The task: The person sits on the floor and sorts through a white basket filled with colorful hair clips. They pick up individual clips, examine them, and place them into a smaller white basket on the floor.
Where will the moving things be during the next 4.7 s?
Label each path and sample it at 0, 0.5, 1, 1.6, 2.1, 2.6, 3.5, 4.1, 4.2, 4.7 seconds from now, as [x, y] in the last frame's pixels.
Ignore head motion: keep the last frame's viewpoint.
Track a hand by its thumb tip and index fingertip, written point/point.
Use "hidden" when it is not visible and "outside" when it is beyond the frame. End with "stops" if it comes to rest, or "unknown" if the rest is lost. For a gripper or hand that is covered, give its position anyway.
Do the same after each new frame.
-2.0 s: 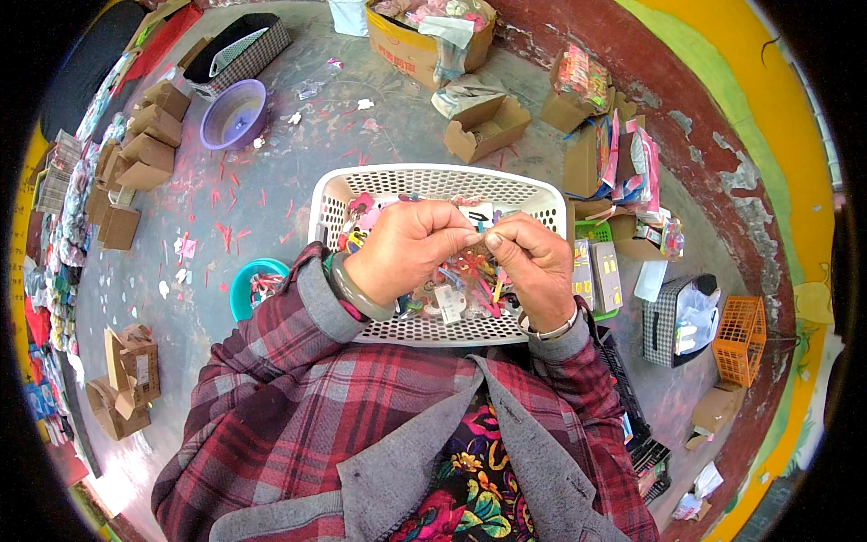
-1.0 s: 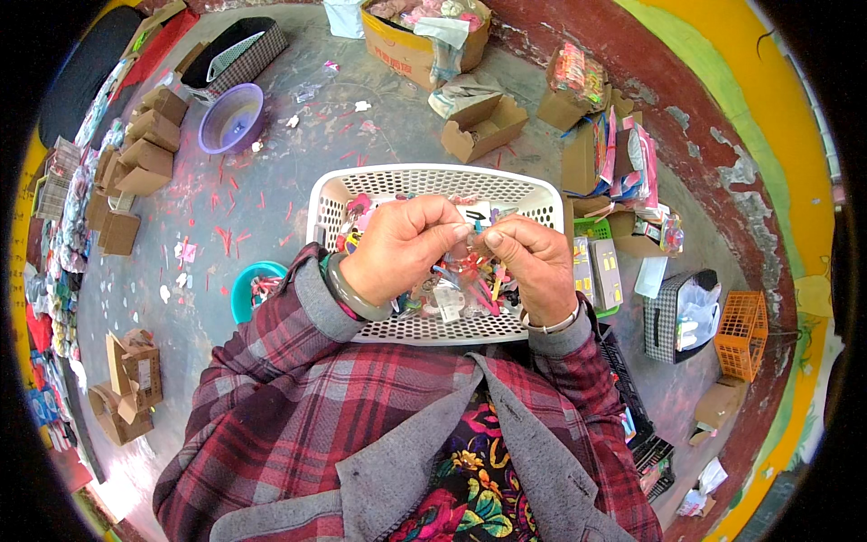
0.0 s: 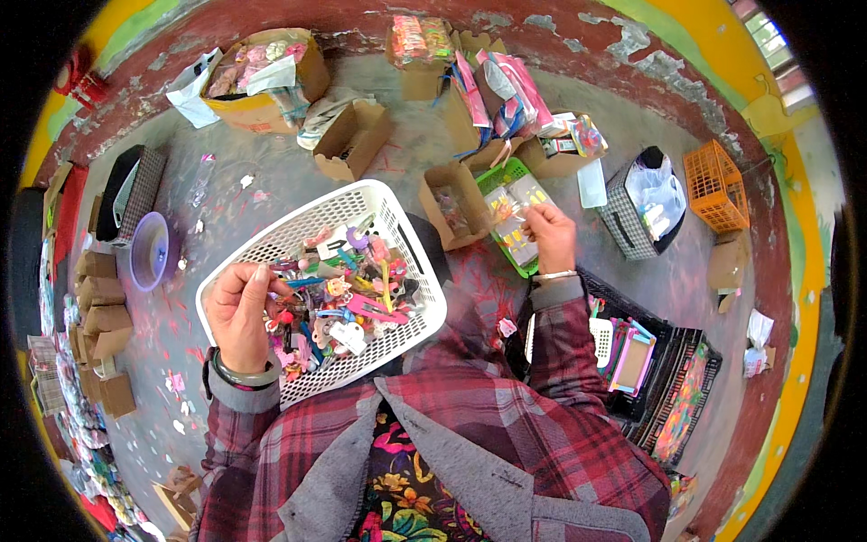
clear plastic bag with red strip: hidden hidden hidden [563, 333] [564, 330] [567, 333] [565, 332] [565, 330] [568, 331] [611, 288]
left hand: [259, 269]/[269, 278] [261, 270]/[272, 274] [195, 284]/[229, 292] [205, 283]/[235, 296] [221, 276]/[248, 294] [225, 275]/[252, 291] stops
right hand: [527, 210]/[522, 211] [492, 211]/[487, 214] [507, 217]/[506, 229] [609, 315]/[606, 315] [540, 334]/[567, 328] [538, 330]/[559, 329] [563, 328]/[566, 331] [567, 328]/[568, 332] [577, 329]/[575, 333] [618, 285]/[617, 283]

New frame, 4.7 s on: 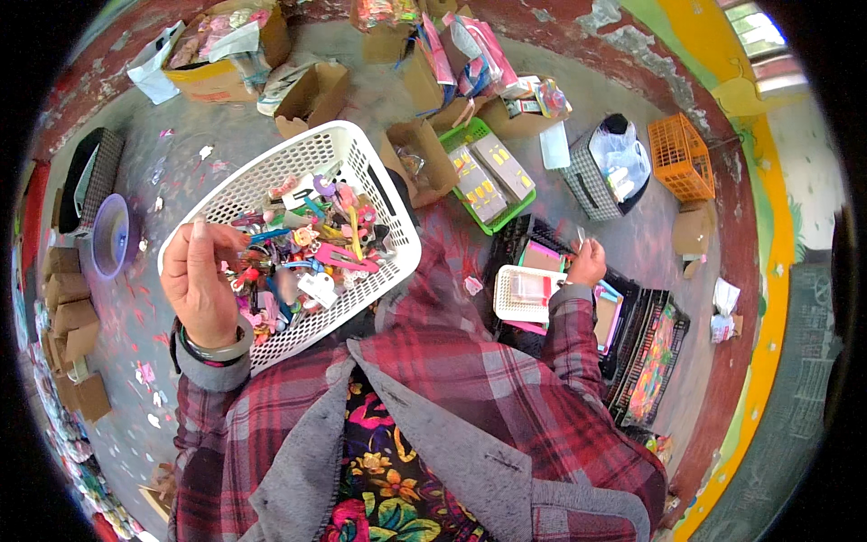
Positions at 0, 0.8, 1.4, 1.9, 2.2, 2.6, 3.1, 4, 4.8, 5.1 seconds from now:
clear plastic bag with red strip: [580, 241] [144, 207] [197, 220] [214, 226] [207, 223] [220, 220] [231, 237] [205, 235] [225, 227] [227, 229]
left hand: [195, 226]/[223, 243] [191, 209]/[229, 192] [244, 229]/[261, 216] [258, 232]/[272, 224] [240, 235]/[239, 217] [261, 239]/[242, 202] [270, 239]/[273, 230] [240, 237]/[237, 214] [261, 235]/[261, 220] [263, 232]/[273, 221]
right hand: [586, 241]/[585, 239] [265, 219]/[223, 210] [270, 190]/[258, 167] [273, 194]/[273, 197] [274, 169]/[272, 185] [284, 190]/[280, 203] [291, 217]/[283, 214] [275, 186]/[267, 208] [291, 209]/[280, 204] [292, 218]/[284, 217]

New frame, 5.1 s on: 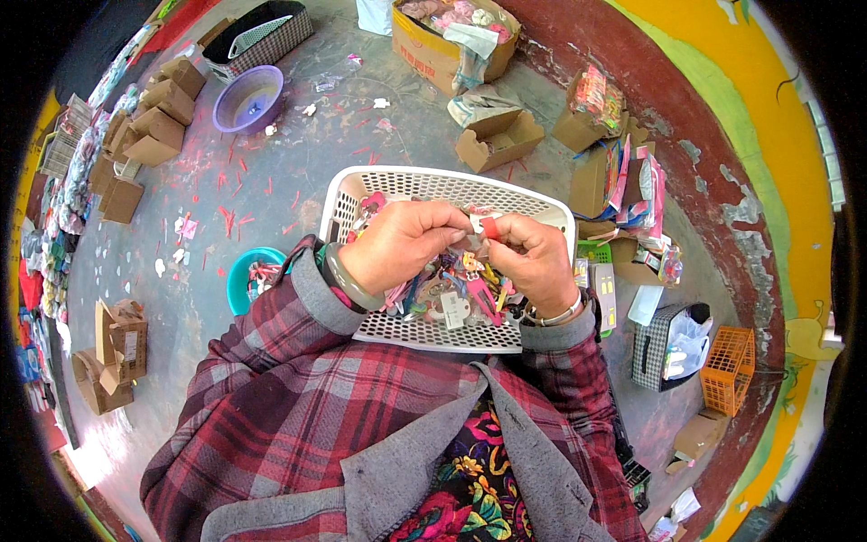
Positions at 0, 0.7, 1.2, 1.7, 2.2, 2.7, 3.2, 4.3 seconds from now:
clear plastic bag with red strip: [480, 229] [482, 239] [478, 240] [475, 240] [471, 243] [490, 241] [480, 235] [477, 249]
left hand: [458, 237]/[470, 234] [458, 244]/[476, 244] [453, 243]/[480, 238] [458, 247]/[475, 230] [457, 253]/[469, 238] [468, 249]/[478, 205] [462, 255]/[485, 211] [463, 244]/[480, 240]
right hand: [488, 245]/[481, 238] [481, 250]/[480, 252] [490, 243]/[481, 232] [477, 250]/[483, 247] [482, 252]/[478, 254] [497, 227]/[489, 230] [490, 234]/[482, 227] [484, 249]/[489, 248]

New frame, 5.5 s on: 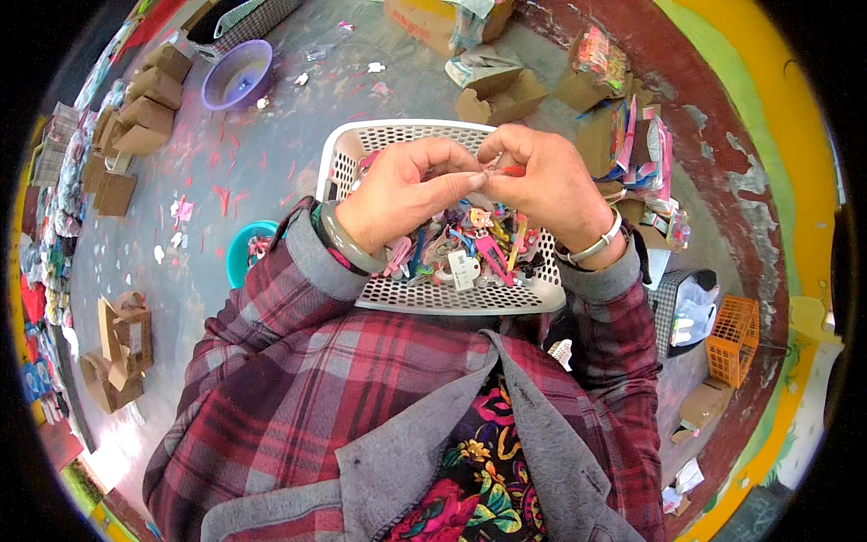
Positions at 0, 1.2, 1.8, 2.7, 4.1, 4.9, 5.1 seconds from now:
clear plastic bag with red strip: [488, 176] [311, 85] [295, 88] [383, 113] [423, 143] [437, 151] [438, 162]
black hair clip with red ball: hidden [398, 210] [427, 212] [462, 165] [511, 152] [481, 152] [460, 158]
left hand: [478, 180]/[481, 177] [276, 89]/[295, 73] [254, 101]/[277, 79] [364, 113]/[380, 106] [405, 133]/[413, 132] [423, 151]/[433, 150] [435, 155]/[442, 155]
right hand: [486, 180]/[494, 166] [412, 205]/[415, 192] [450, 217]/[454, 208] [485, 165]/[471, 181] [522, 156]/[504, 121] [496, 161]/[486, 150] [484, 173]/[481, 164]

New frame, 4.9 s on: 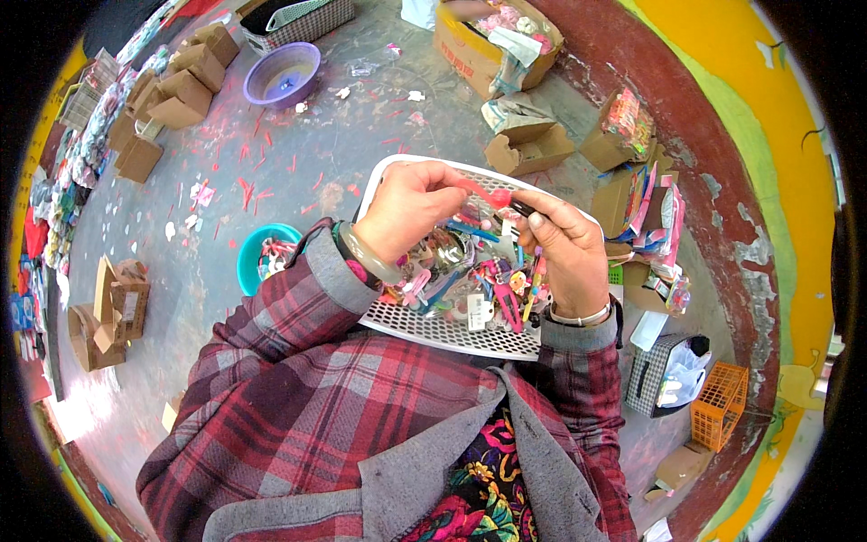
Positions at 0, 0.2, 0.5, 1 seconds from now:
clear plastic bag with red strip: [474, 196] [474, 207] [494, 210] [488, 216]
black hair clip with red ball: [516, 206] [495, 208] [501, 213] [499, 217]
left hand: [462, 195]/[471, 195] [472, 200]/[478, 201] [475, 207]/[480, 208] [482, 208]/[490, 214]

